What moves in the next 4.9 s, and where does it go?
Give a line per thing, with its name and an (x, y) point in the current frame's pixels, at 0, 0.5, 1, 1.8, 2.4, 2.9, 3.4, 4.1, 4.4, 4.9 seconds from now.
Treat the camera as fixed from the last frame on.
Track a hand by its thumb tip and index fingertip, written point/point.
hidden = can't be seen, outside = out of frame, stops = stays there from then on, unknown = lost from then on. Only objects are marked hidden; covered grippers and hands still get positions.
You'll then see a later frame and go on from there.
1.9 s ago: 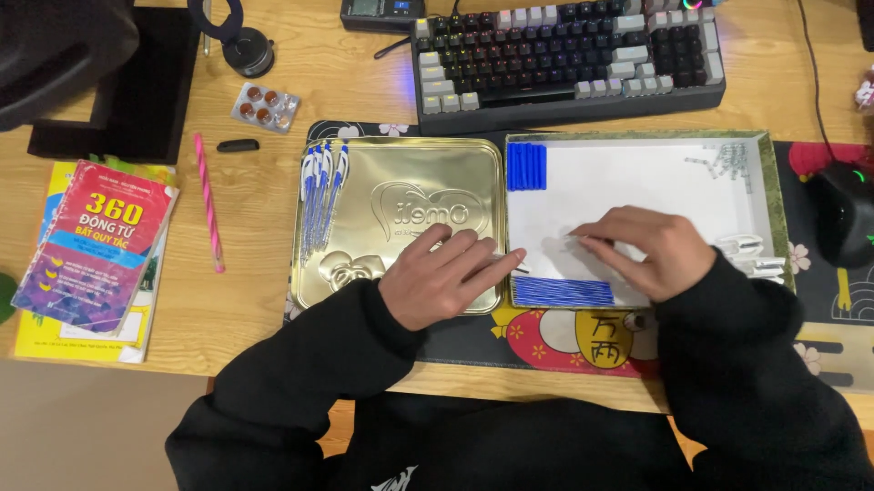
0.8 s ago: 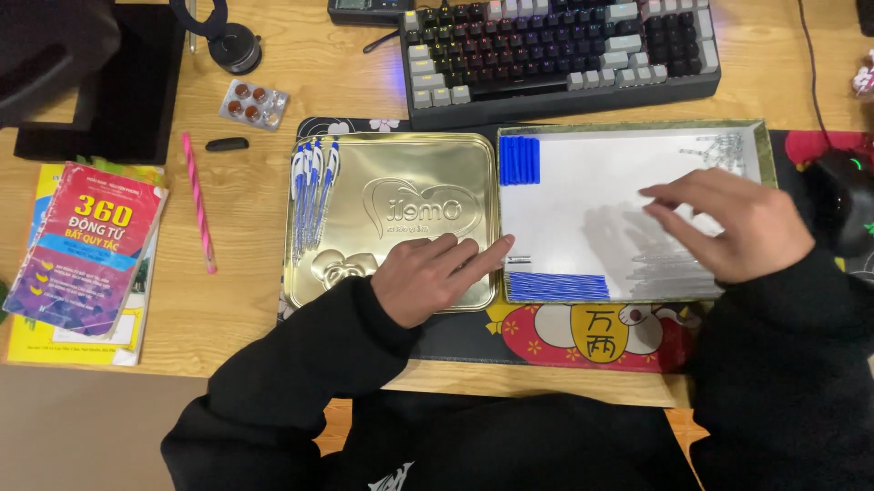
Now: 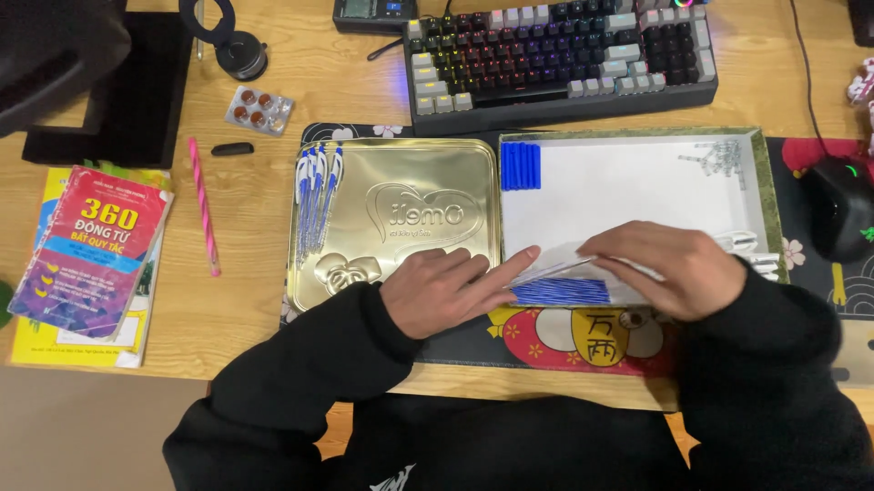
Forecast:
clear pen barrel with white clip: (553, 267) (673, 249) (698, 245) (672, 227) (665, 228) (692, 229) (697, 246) (700, 246) hidden hidden
left hand: (513, 294)/(528, 253) (502, 280)/(525, 247) (502, 282)/(521, 248) (497, 280)/(520, 246) (498, 279)/(520, 245) (498, 280)/(514, 247) (494, 278)/(512, 248) (473, 247)/(484, 220) (390, 183)/(380, 156) (341, 187)/(336, 189)
right hand: (606, 273)/(583, 250) (735, 254)/(711, 236) (745, 257)/(723, 243) (735, 260)/(710, 217) (694, 234)/(688, 218) (710, 242)/(701, 224) (763, 279)/(741, 266) (739, 256)/(727, 240) (643, 270)/(628, 250) (582, 296)/(568, 282)

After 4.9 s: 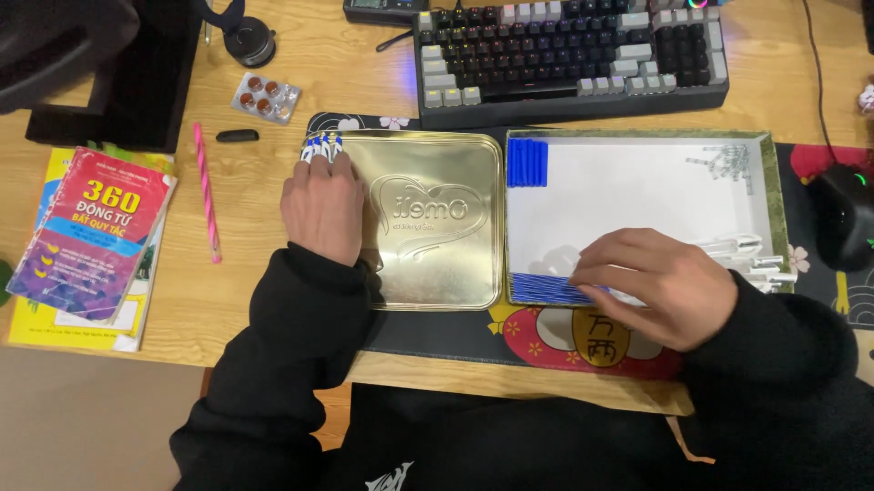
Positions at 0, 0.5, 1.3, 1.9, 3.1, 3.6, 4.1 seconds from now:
clear pen barrel with white clip: hidden (391, 189) (490, 231) stops
blue pen plunger: hidden (411, 172) (524, 209) (527, 208) (521, 203) stops
left hand: (345, 178)/(340, 180) (387, 198)/(377, 193) (483, 244)/(506, 207) (486, 244)/(515, 195) (466, 249)/(502, 200) (472, 245)/(505, 186) (473, 249)/(502, 198)
right hand: (585, 295)/(571, 281) (522, 299)/(525, 292) (504, 300)/(503, 294) (493, 316)/(487, 307) (479, 313)/(494, 306) (484, 310)/(498, 305) (485, 313)/(504, 308)

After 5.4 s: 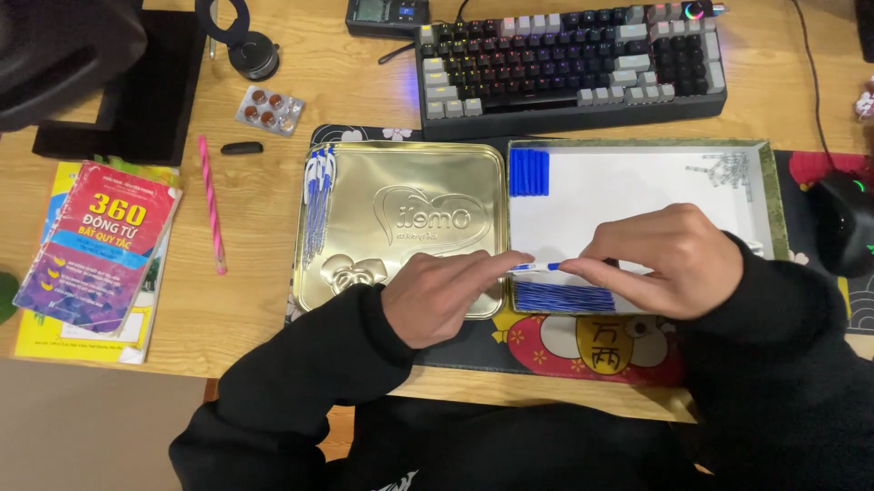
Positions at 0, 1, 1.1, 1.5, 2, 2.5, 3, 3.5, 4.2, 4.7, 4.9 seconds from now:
clear pen barrel with white clip: (511, 270) (483, 254) (485, 254) (495, 263) (498, 263) (495, 261) (506, 259) (500, 260) (488, 255) stops
blue pen plunger: (554, 266) (565, 190) (564, 190) (546, 182) (540, 173) (547, 174) stops
blue ink refill: hidden hidden hidden hidden hidden hidden hidden hidden (571, 251) (549, 279) (556, 288)
left hand: (475, 274)/(520, 260) (469, 262)/(505, 238) (469, 262)/(504, 241) (479, 272)/(515, 248) (477, 271)/(518, 247) (480, 268)/(515, 245) (491, 255)/(507, 248) (489, 256)/(514, 253) (455, 254)/(515, 246) (475, 253)/(517, 243) (471, 254)/(518, 242)
right hand: (570, 276)/(578, 270) (558, 221)/(580, 210) (560, 215)/(578, 198) (557, 201)/(555, 193) (553, 200)/(550, 179) (550, 204)/(552, 180) (528, 265)/(520, 240) (540, 269)/(532, 258) (626, 253)/(613, 239) (573, 285)/(565, 281) (574, 298)/(560, 289)

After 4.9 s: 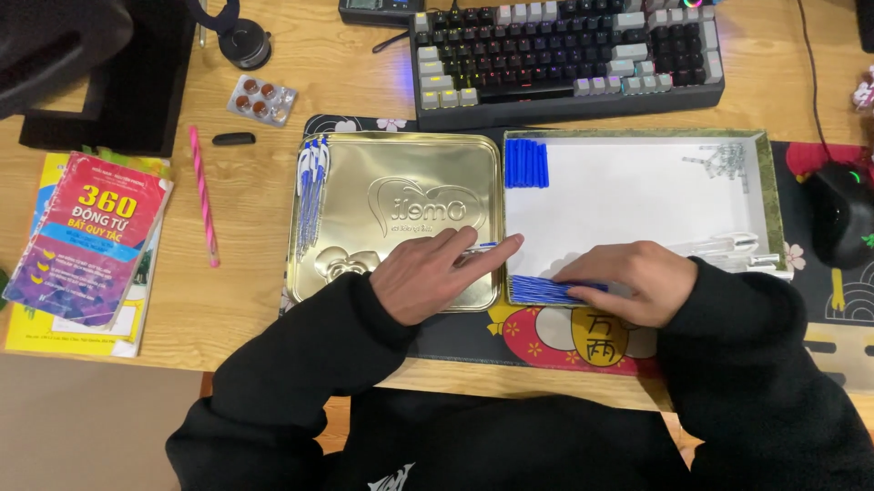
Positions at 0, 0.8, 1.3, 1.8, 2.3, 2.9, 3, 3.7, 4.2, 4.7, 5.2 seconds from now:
clear pen barrel with white clip: (482, 248) (501, 259) (511, 269) (509, 266) (502, 268) (518, 276) (522, 270) (702, 244) (698, 247) stops
small metal spring: hidden hidden hidden (595, 212) (753, 139) hidden hidden hidden hidden hidden hidden
left hand: (467, 247)/(515, 236) (492, 257)/(501, 253) (505, 286)/(506, 274) (494, 262)/(509, 262) (475, 253)/(517, 256) (508, 287)/(549, 275) (514, 296)/(546, 265) (490, 267)/(521, 240) (481, 261)/(518, 235) (478, 258)/(514, 229) (475, 254)/(514, 229)
right hand: (571, 292)/(557, 283) (537, 273)/(530, 254) (533, 275)/(526, 260) (605, 228)/(601, 209) (763, 147)/(771, 134) (539, 291)/(531, 286) (559, 277)/(543, 272) (755, 266)/(721, 248) (749, 273)/(713, 250) (749, 276)/(718, 256) (745, 272)/(714, 250)

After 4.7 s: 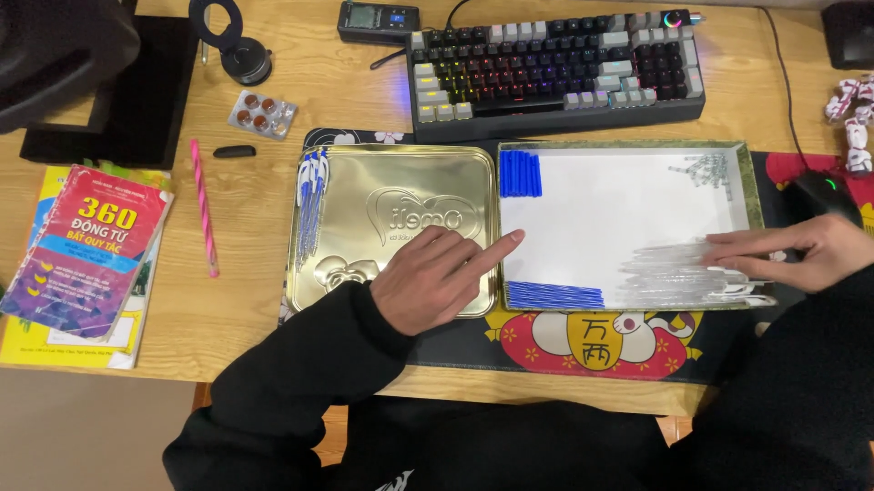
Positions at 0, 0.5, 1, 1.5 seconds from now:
left hand: (476, 264)/(511, 234) (473, 259)/(511, 235) (458, 247)/(484, 216) (366, 196)/(350, 166)
right hand: (736, 279)/(706, 260) (732, 276)/(702, 255) (730, 258)/(702, 241) (733, 239)/(710, 209)

